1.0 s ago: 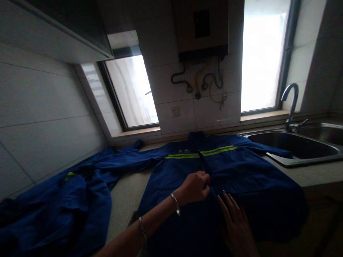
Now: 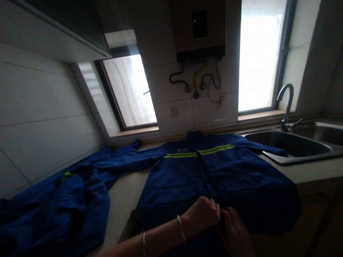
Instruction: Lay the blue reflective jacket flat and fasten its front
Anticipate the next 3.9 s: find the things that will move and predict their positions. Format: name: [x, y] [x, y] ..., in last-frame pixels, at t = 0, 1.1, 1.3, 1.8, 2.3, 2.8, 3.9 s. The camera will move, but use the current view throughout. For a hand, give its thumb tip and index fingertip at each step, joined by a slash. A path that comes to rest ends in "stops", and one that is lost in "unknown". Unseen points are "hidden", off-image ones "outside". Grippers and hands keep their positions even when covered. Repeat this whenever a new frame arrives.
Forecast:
left hand: [214, 211]/[213, 215] [211, 192]/[211, 193] [212, 191]/[213, 193] [213, 192]/[212, 185] [212, 194]/[210, 182] [212, 188]/[206, 176] [211, 188]/[206, 181]

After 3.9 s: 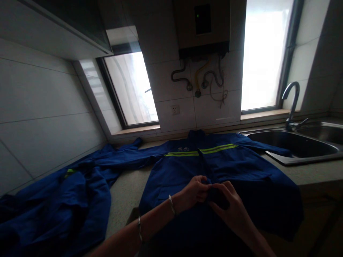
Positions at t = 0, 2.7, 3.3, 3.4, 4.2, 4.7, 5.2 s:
left hand: [214, 189]/[208, 181] [205, 227]/[208, 216] [198, 215]/[207, 217] [203, 220]/[206, 227] [217, 213]/[220, 206] [216, 204]/[224, 194] [220, 211]/[222, 201]
right hand: [215, 200]/[213, 189] [264, 220]/[255, 204] [254, 192]/[253, 187] [253, 194]/[251, 188] [232, 206]/[230, 201] [232, 209]/[227, 201] [229, 213]/[221, 199]

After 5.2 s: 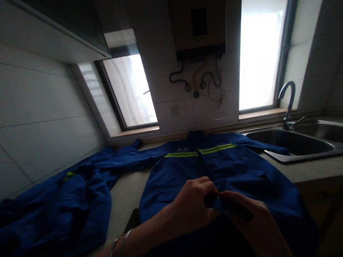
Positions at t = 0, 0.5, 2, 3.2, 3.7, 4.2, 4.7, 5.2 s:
blue jacket with reflective stripes: [212, 181] [211, 182] [211, 181] [205, 177] [202, 172] [201, 169] [200, 173] [200, 170]
left hand: [218, 209]/[219, 199] [215, 205]/[219, 205] [219, 205]/[217, 193] [193, 155]/[193, 152] [197, 146]/[196, 142] [200, 147]/[199, 145] [195, 153]/[193, 148] [194, 149]/[193, 144]
right hand: [227, 210]/[219, 198] [219, 212]/[217, 206] [221, 195]/[219, 199] unknown

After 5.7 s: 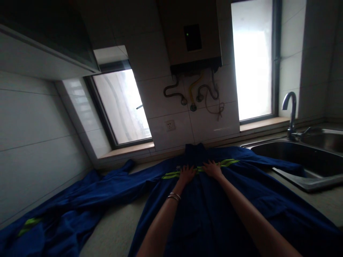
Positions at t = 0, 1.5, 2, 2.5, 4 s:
blue jacket with reflective stripes: [206, 200] hidden hidden hidden [210, 216]
right hand: [203, 167]/[204, 163] [191, 198]/[190, 187] [192, 200]/[190, 190] [193, 196]/[192, 189] [197, 190]/[194, 192]

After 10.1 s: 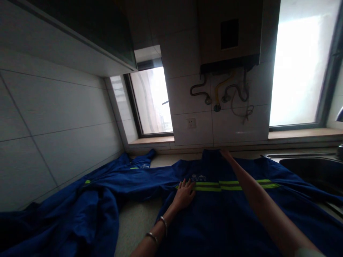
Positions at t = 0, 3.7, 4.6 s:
blue jacket with reflective stripes: [225, 212] [229, 218] [228, 219]
left hand: [195, 192]/[195, 182] [199, 165]/[202, 166] [200, 166]/[199, 167]
right hand: [219, 150]/[219, 153] [228, 171]/[223, 165] [215, 162]/[213, 162]

